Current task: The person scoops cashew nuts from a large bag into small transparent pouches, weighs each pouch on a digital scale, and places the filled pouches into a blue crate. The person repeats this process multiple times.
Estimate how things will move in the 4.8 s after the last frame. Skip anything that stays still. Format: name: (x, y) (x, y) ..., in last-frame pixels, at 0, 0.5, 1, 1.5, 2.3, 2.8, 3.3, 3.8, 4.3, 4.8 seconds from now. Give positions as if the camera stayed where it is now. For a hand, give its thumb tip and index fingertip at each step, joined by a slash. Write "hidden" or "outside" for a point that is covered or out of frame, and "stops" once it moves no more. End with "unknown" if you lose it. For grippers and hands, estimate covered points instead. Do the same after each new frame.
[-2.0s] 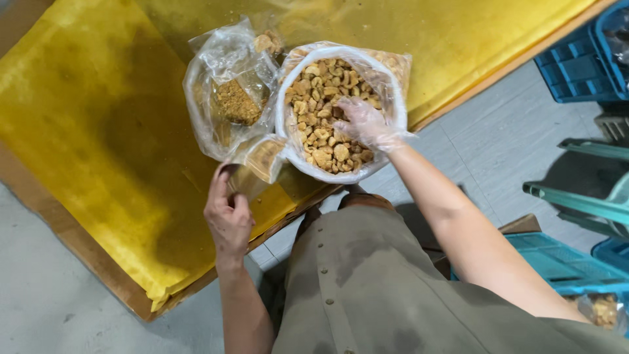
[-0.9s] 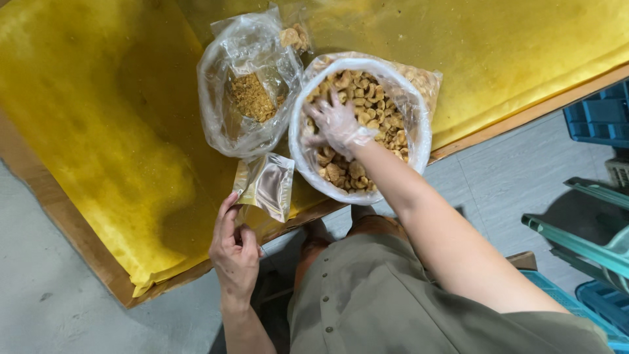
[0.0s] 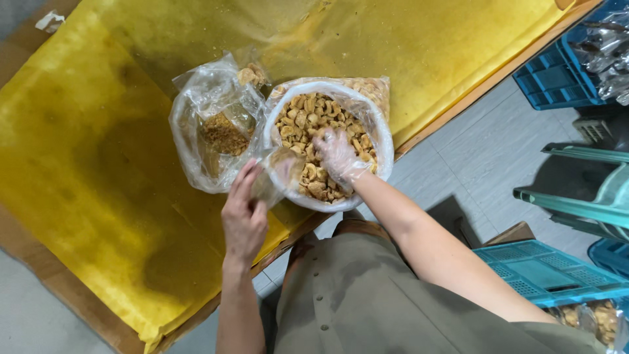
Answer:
clear stand-up pouch with foil back: (277, 173) (331, 151) (335, 150) (342, 153) (330, 157) (288, 163) (280, 170) (286, 168) (325, 149) (328, 147)
left hand: (256, 202)/(258, 166) (323, 170)/(318, 138) (336, 168)/(322, 132) (342, 165)/(328, 132) (323, 167)/(324, 142) (281, 181)/(277, 150) (275, 188)/(268, 156) (279, 187)/(273, 153) (322, 171)/(310, 136) (330, 167)/(314, 133)
right hand: (328, 162)/(315, 143) (359, 132)/(363, 106) (359, 149)/(371, 118) (375, 133)/(371, 133) (387, 132)/(376, 123) (322, 185)/(323, 144) (335, 186)/(324, 161) (340, 179)/(325, 163) (360, 132)/(360, 104) (350, 125)/(358, 121)

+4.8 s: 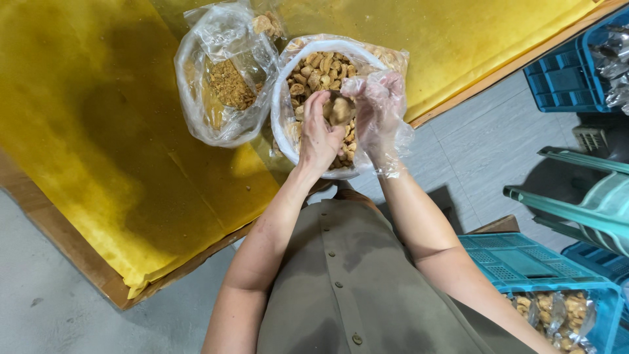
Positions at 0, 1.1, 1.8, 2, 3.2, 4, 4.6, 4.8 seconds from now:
clear stand-up pouch with foil back: (340, 111) (305, 117) (318, 111) (318, 113) (308, 133) (316, 132) stops
left hand: (340, 132)/(328, 95) (290, 134)/(296, 96) (300, 134)/(308, 99) (307, 130)/(312, 93) (292, 148)/(302, 111) (303, 143)/(314, 109) stops
right hand: (371, 85)/(379, 83) (340, 166)/(339, 139) (343, 145)/(335, 135) (358, 107)/(362, 94) (375, 116)/(376, 112) (356, 137)/(350, 128) (389, 106)/(390, 85) (374, 120)/(374, 103)

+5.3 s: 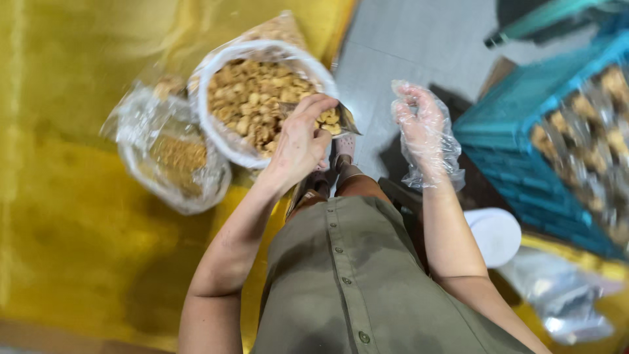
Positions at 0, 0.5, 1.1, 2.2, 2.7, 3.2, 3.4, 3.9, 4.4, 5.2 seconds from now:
clear stand-up pouch with foil back: (329, 119) (568, 205) (596, 197) (599, 197) (581, 172) (585, 141) (598, 156) (576, 156) (589, 168) (533, 225)
left hand: (323, 132)/(336, 101) (541, 202)/(582, 189) (609, 182)/(614, 169) (566, 179)/(609, 146) (575, 173)/(581, 160) unknown
right hand: (398, 109)/(401, 93) (575, 239)/(586, 237) (551, 281)/(561, 279) (536, 230)/(543, 225) (519, 194)/(520, 187) (566, 191)/(543, 171) (551, 188)/(537, 166) (512, 187)/(508, 170) (542, 224)/(515, 203) (600, 210)/(581, 207)

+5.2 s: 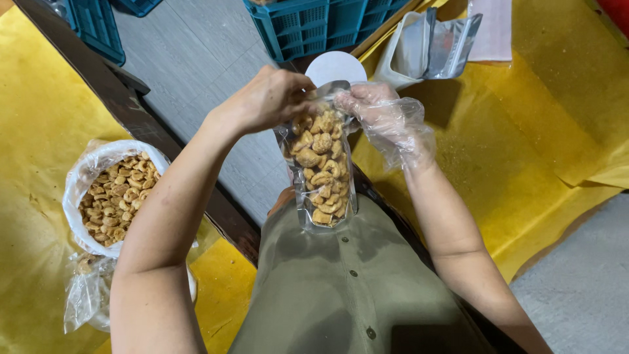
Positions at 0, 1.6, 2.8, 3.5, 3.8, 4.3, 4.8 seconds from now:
clear stand-up pouch with foil back: (320, 157) outside hidden hidden hidden hidden hidden
clear stand-up pouch with foil back: hidden hidden (433, 50) (352, 62) (257, 156) (202, 222) (199, 230)
left hand: (315, 104)/(314, 91) outside (438, 52)/(430, 51) (324, 89)/(326, 91) (280, 164)/(277, 165) (221, 236)/(213, 224) (220, 226)/(214, 217)
right hand: (336, 98)/(332, 106) (430, 12)/(423, 7) (507, 37)/(506, 32) (346, 73)/(335, 64) (266, 158)/(272, 152) (212, 227)/(221, 226) (210, 222)/(215, 224)

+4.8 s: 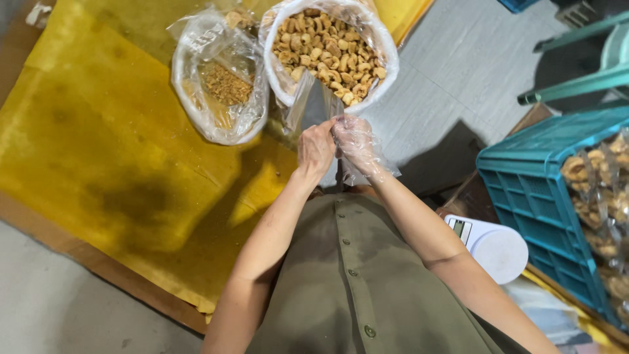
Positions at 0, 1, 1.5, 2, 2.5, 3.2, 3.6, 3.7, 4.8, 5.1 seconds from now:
clear stand-up pouch with foil back: (313, 106) (312, 89) (315, 94) (320, 103) (317, 113) (309, 112) (313, 108) (318, 108) (312, 110) (315, 112)
left hand: (326, 130)/(334, 118) (323, 113)/(327, 111) (298, 112)/(294, 76) (265, 119)/(250, 103) (245, 128)/(246, 121) (255, 123)/(264, 112) (249, 126)/(254, 116) (241, 130)/(248, 120) (249, 126)/(251, 116) (260, 124)/(252, 110)
right hand: (334, 122)/(328, 124) (330, 110)/(329, 116) (325, 93)/(326, 110) (351, 105)/(345, 92) (371, 110)/(363, 107) (354, 112)/(345, 110) (369, 109)/(354, 102) (374, 107)/(361, 98) (364, 112)/(355, 116) (361, 115)/(356, 117)

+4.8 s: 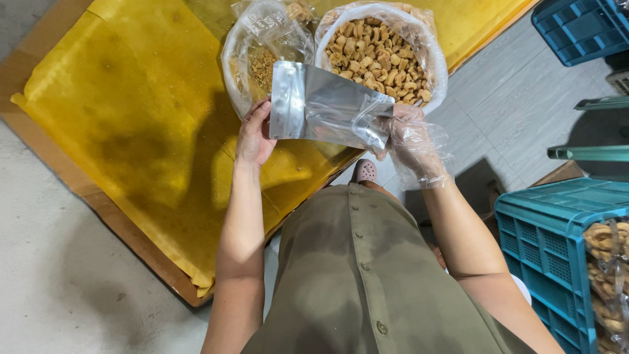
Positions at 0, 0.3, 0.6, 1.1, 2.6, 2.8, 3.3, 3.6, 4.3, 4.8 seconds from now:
clear stand-up pouch with foil back: (330, 108) (332, 110) (339, 112) (339, 113) (337, 107) (339, 104) (331, 107) (331, 105) (325, 106) (349, 98)
left hand: (267, 108)/(271, 100) (277, 109)/(273, 94) (297, 116)/(293, 94) (291, 114)/(278, 89) (336, 135)/(340, 124) (339, 140)/(339, 124) (329, 129)/(332, 124) (329, 132)/(333, 126) (334, 131)/(330, 122) (336, 119)/(335, 111)
right hand: (380, 122)/(370, 124) (376, 123)/(370, 124) (377, 127)/(370, 125) (376, 116)/(394, 101) (346, 132)/(341, 116) (345, 133)/(342, 115) (339, 131)/(334, 116) (337, 129)/(332, 119) (330, 129)/(330, 129) (352, 121)/(346, 100)

